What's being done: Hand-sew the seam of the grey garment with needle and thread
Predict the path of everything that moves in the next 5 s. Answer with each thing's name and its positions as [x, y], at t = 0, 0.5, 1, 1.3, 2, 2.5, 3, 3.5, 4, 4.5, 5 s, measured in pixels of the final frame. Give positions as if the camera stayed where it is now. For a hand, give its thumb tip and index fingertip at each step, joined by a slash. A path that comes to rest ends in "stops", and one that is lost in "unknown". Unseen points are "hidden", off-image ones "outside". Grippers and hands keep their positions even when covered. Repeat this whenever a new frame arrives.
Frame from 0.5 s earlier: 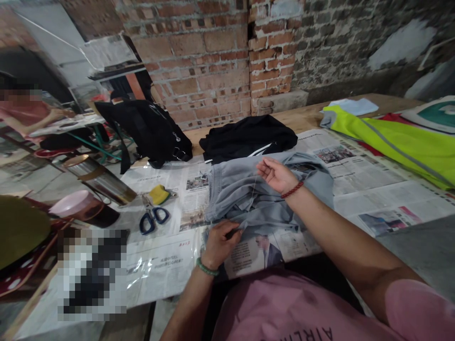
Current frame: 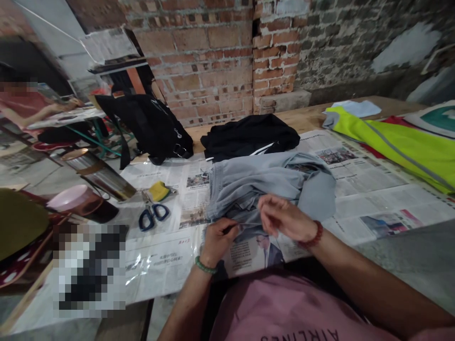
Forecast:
sewing needle with thread: [260, 200] [246, 234] [245, 231] [246, 228] [245, 215] [246, 218] [250, 209] [252, 173] [265, 187] [273, 183] [264, 194]
left hand: [238, 227]/[240, 227] [239, 227]/[240, 229] [242, 230]/[244, 232] [242, 232]/[247, 233] [239, 229]/[244, 229] [241, 230]/[244, 225] [240, 233]/[244, 235] [241, 233]/[244, 233] [241, 233]/[247, 232] [227, 240]/[241, 232] [247, 241]/[252, 242]
right hand: [265, 209]/[261, 210] [248, 237]/[248, 242] [247, 233]/[248, 239] [249, 237]/[246, 239] [248, 231]/[241, 217] [247, 219]/[247, 223] [252, 203]/[255, 208] [257, 169]/[257, 169] [264, 187]/[264, 188] [275, 186]/[272, 185] [270, 199]/[263, 198]

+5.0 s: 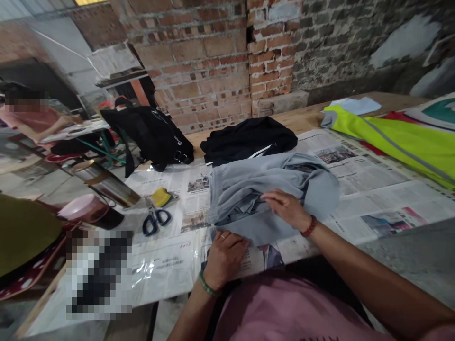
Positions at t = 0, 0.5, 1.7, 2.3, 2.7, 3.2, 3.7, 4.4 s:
sewing needle with thread: [261, 197] [253, 234] [244, 235] [238, 233] [240, 229] [237, 227] [254, 181] [273, 188]
left hand: [245, 244]/[251, 245] [246, 247]/[249, 249] [241, 235]/[242, 243] [238, 234]/[240, 242] [239, 236]/[241, 238] [241, 237]/[240, 245] [241, 236]/[241, 244] [238, 240]/[242, 239]
right hand: [267, 202]/[260, 200] [260, 237]/[256, 241] [252, 243]/[245, 237] [242, 239]/[240, 240] [244, 231]/[241, 233] [242, 227]/[240, 230] [259, 178]/[260, 178] [276, 185]/[275, 186]

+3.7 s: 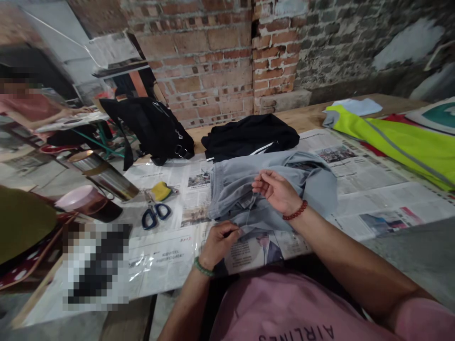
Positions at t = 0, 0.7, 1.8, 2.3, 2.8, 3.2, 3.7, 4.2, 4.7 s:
sewing needle with thread: [257, 176] [275, 185] [246, 235] [245, 235] [247, 229] [245, 220] [240, 225] [247, 211] [257, 173]
left hand: [242, 231]/[242, 238] [239, 235]/[243, 233] [236, 226]/[238, 226] [239, 231]/[242, 230] stops
right hand: [262, 174]/[263, 174] [277, 182]/[277, 183] [251, 242]/[248, 249] [248, 239]/[246, 244] [253, 236]/[252, 245] [251, 219]/[245, 219] [243, 227]/[240, 229] [246, 208]/[249, 212] [259, 177]/[259, 173]

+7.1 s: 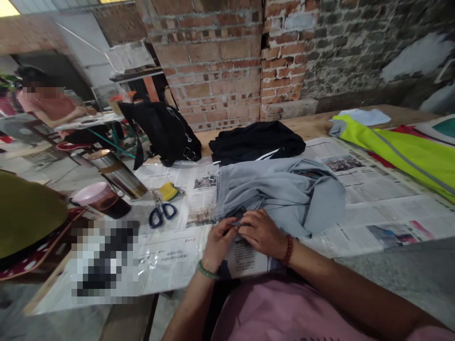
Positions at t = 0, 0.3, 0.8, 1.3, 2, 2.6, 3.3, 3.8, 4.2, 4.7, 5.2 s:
sewing needle with thread: [238, 225] [238, 225] [243, 220] [249, 214] [258, 196] [269, 179] [289, 170] [249, 236] [248, 233] [250, 230] [257, 227]
left hand: [237, 229]/[238, 220] [236, 227]/[238, 219] [239, 230]/[238, 218] [245, 232]/[244, 240] [240, 225]/[235, 236] [240, 227]/[236, 236] [239, 227]/[240, 230] [234, 226]/[237, 225] [235, 228]/[239, 225] [245, 234]/[250, 235] [245, 234]/[251, 232]
right hand: [242, 235]/[239, 233] [243, 233]/[240, 234] [245, 223]/[243, 226] [253, 214]/[252, 219] [261, 193]/[260, 200] [274, 177]/[271, 177] [291, 168]/[291, 169] [254, 240]/[250, 247] [250, 233]/[246, 239] [251, 232]/[254, 240] [260, 237]/[260, 240]

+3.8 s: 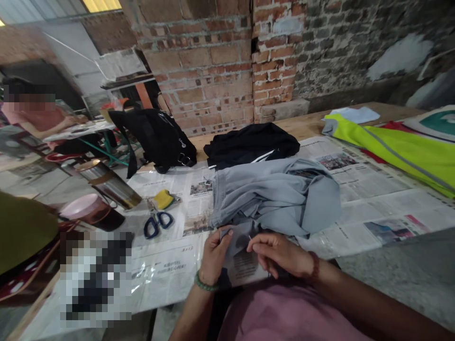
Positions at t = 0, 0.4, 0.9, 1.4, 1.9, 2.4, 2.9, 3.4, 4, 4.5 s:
sewing needle with thread: [248, 242] [247, 240] [249, 236] [256, 232] [251, 227] [253, 234] [256, 220] [256, 197] [263, 188] [249, 220]
left hand: [232, 232]/[235, 231] [234, 235]/[238, 232] [244, 241]/[249, 241] [245, 241]/[250, 238] [245, 241]/[250, 240] [245, 241]/[250, 240] [241, 236]/[243, 236] [240, 235]/[241, 236] [241, 237]/[243, 239] [243, 240]/[242, 239]
right hand: [253, 247]/[249, 254] [249, 239]/[245, 246] [250, 238]/[253, 246] [260, 243]/[260, 245] [253, 227]/[250, 230] [257, 237]/[253, 236] [255, 217]/[261, 222] [258, 197]/[260, 202] [265, 187]/[264, 188] [256, 222]/[250, 226]

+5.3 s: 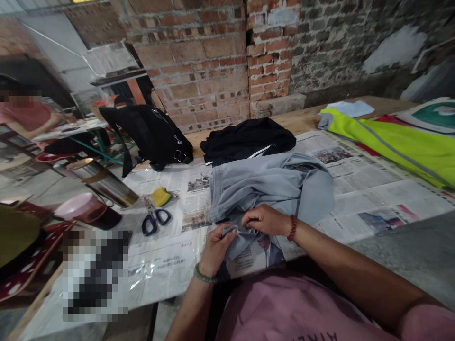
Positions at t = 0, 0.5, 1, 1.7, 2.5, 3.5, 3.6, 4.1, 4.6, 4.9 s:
sewing needle with thread: [241, 225] [238, 212] [237, 226] [248, 186] [241, 230] [244, 230] [242, 227] [240, 220] [246, 210] [245, 176]
left hand: [238, 231]/[238, 232] [238, 230]/[237, 235] [237, 230]/[235, 237] [236, 229]/[234, 235] [230, 227]/[230, 228] [238, 235]/[242, 233] [237, 235]/[241, 231] [234, 235]/[238, 231] [242, 217]/[247, 212] [242, 187]/[242, 185]
right hand: [248, 225]/[241, 230] [248, 216]/[237, 217] [238, 229]/[238, 232] [250, 184]/[250, 184] [244, 236]/[244, 237] [246, 237]/[245, 237] [252, 229]/[251, 235] [241, 216]/[241, 227] [248, 212]/[246, 212] [245, 176]/[247, 179]

